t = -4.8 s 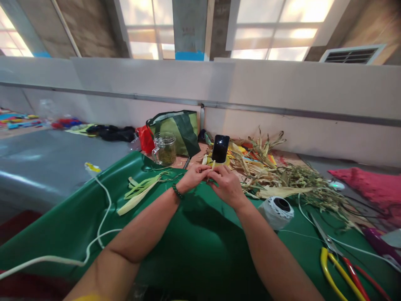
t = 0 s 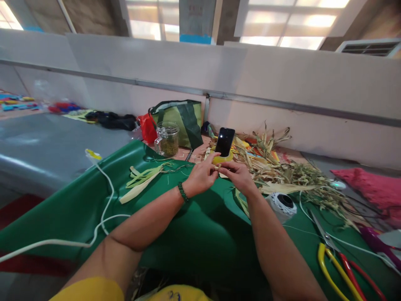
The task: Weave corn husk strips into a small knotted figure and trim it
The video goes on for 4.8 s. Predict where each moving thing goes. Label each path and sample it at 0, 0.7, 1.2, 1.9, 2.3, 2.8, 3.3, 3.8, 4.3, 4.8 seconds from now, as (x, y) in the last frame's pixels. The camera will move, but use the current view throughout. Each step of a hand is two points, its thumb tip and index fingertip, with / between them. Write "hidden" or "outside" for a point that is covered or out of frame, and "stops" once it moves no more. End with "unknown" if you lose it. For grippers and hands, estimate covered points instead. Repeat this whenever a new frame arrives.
small knotted corn husk figure: (219, 168) (222, 165) (223, 165) (228, 181) (219, 167) (220, 169) (219, 167) (217, 166) (220, 168) (222, 171)
left hand: (216, 173)/(220, 155) (226, 166)/(226, 164) (225, 168)/(221, 170) (226, 185)/(226, 187) (224, 166)/(218, 165) (225, 166)/(219, 168) (223, 164)/(219, 165) (217, 172)/(220, 173) (224, 180)/(222, 179) (229, 177)/(222, 182)
right hand: (217, 169)/(218, 166) (222, 162)/(224, 166) (224, 161)/(225, 168) (227, 162)/(228, 168) (218, 169)/(217, 173) (219, 169)/(219, 175) (218, 167)/(219, 174) (220, 166)/(219, 166) (220, 167)/(220, 173) (222, 165)/(224, 170)

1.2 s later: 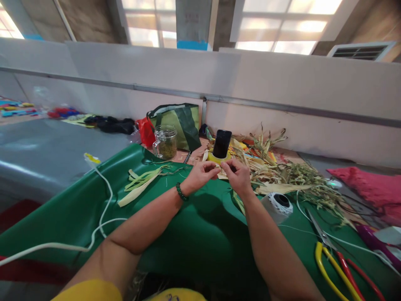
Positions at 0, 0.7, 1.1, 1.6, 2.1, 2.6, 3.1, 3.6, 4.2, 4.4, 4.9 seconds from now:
small knotted corn husk figure: (220, 166) (225, 182) (216, 169) (217, 170) (217, 169) (215, 168) (217, 170) (220, 172) (215, 171) (214, 173) (208, 166)
left hand: (222, 169)/(219, 172) (224, 186)/(223, 188) (221, 167)/(215, 167) (222, 167)/(217, 169) (220, 166)/(216, 167) (214, 173)/(217, 174) (222, 181)/(220, 180) (226, 178)/(220, 183) (221, 169)/(215, 176) (223, 170)/(214, 178) (213, 158)/(207, 167)
right hand: (222, 162)/(222, 169) (224, 163)/(225, 169) (216, 170)/(215, 174) (217, 171)/(217, 177) (215, 169)/(216, 175) (217, 167)/(217, 167) (217, 168)/(218, 174) (219, 166)/(221, 172) (214, 173)/(219, 181) (214, 174)/(219, 185) (212, 168)/(214, 175)

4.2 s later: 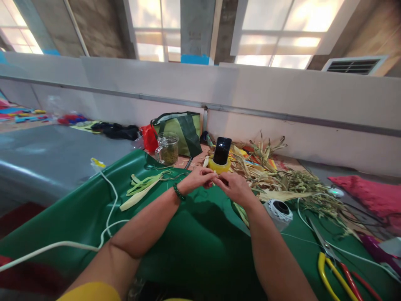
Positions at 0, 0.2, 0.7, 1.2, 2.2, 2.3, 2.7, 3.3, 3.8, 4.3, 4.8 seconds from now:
small knotted corn husk figure: (215, 177) (214, 179) (208, 172) (212, 172) (213, 164) (214, 165) (210, 171) stops
left hand: (221, 174)/(215, 181) (223, 176)/(214, 183) (213, 164)/(207, 173) (213, 165)/(209, 171) (214, 164)/(212, 163) (217, 167)/(215, 166) (217, 167)/(213, 168) (216, 168)/(212, 170) (215, 165)/(216, 168) (217, 168)/(218, 171) (218, 170)/(212, 175)
right hand: (214, 179)/(219, 187) (214, 180)/(219, 191) (212, 174)/(214, 181) (217, 169)/(217, 179) (209, 172)/(209, 180) (208, 173)/(209, 182) (209, 176)/(212, 188) (208, 176)/(210, 187) (213, 175)/(213, 183) (214, 173)/(213, 178) (212, 176)/(213, 182)

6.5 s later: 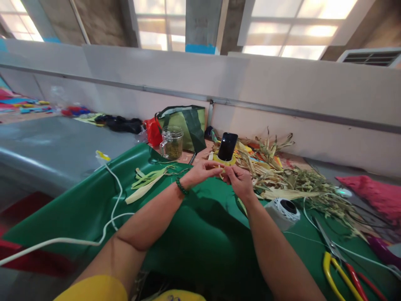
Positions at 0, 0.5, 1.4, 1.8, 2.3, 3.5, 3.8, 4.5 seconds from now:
left hand: (226, 171)/(226, 168) (223, 170)/(221, 168) (223, 180)/(220, 175) (226, 179)/(222, 180) (230, 170)/(222, 174) (228, 173)/(223, 172) (230, 167)/(223, 171) (225, 164)/(219, 170)
right hand: (225, 166)/(225, 179) (218, 173)/(218, 179) (221, 169)/(223, 176) (223, 170)/(225, 181) (223, 168)/(226, 181) (225, 166)/(226, 176) stops

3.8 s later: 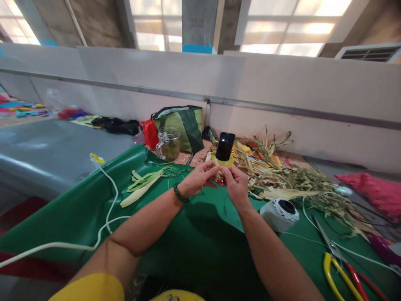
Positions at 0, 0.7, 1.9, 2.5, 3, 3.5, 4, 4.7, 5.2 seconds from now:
small knotted corn husk figure: (219, 171) (216, 173) (218, 172) (217, 174) (212, 175) (209, 164) (210, 168) (210, 169) (212, 171)
left hand: (225, 168)/(219, 172) (221, 165)/(216, 171) (224, 177)/(220, 181) (220, 167)/(216, 174) (221, 179)/(218, 181) (218, 165)/(212, 167) (222, 170)/(215, 173) (220, 174)/(214, 175) (213, 164)/(216, 172)
right hand: (222, 166)/(223, 179) (221, 167)/(221, 182) (224, 171)/(224, 187) (225, 165)/(221, 182) (217, 171)/(220, 188) (215, 174)/(214, 177) (211, 176)/(214, 187) (212, 177)/(213, 186) (214, 172)/(219, 186)

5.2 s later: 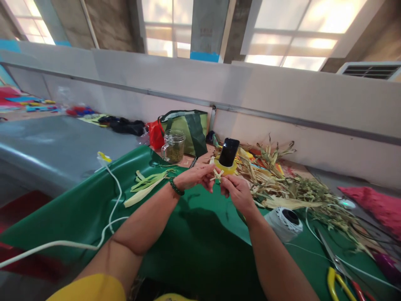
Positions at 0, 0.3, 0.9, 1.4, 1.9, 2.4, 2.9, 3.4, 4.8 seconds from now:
left hand: (219, 169)/(220, 177) (223, 181)/(221, 176) (224, 181)/(223, 177) (224, 179)/(222, 179) (227, 188)/(222, 182) (226, 192)/(216, 187) (226, 175)/(226, 173) (227, 179)/(223, 180) (220, 164)/(222, 173)
right hand: (220, 177)/(223, 191) (223, 175)/(225, 189) (223, 178)/(224, 190) (221, 183)/(220, 192) (223, 178)/(228, 194) (223, 176)/(225, 193) (227, 173)/(222, 183) (225, 175)/(225, 189) (223, 175)/(226, 176)

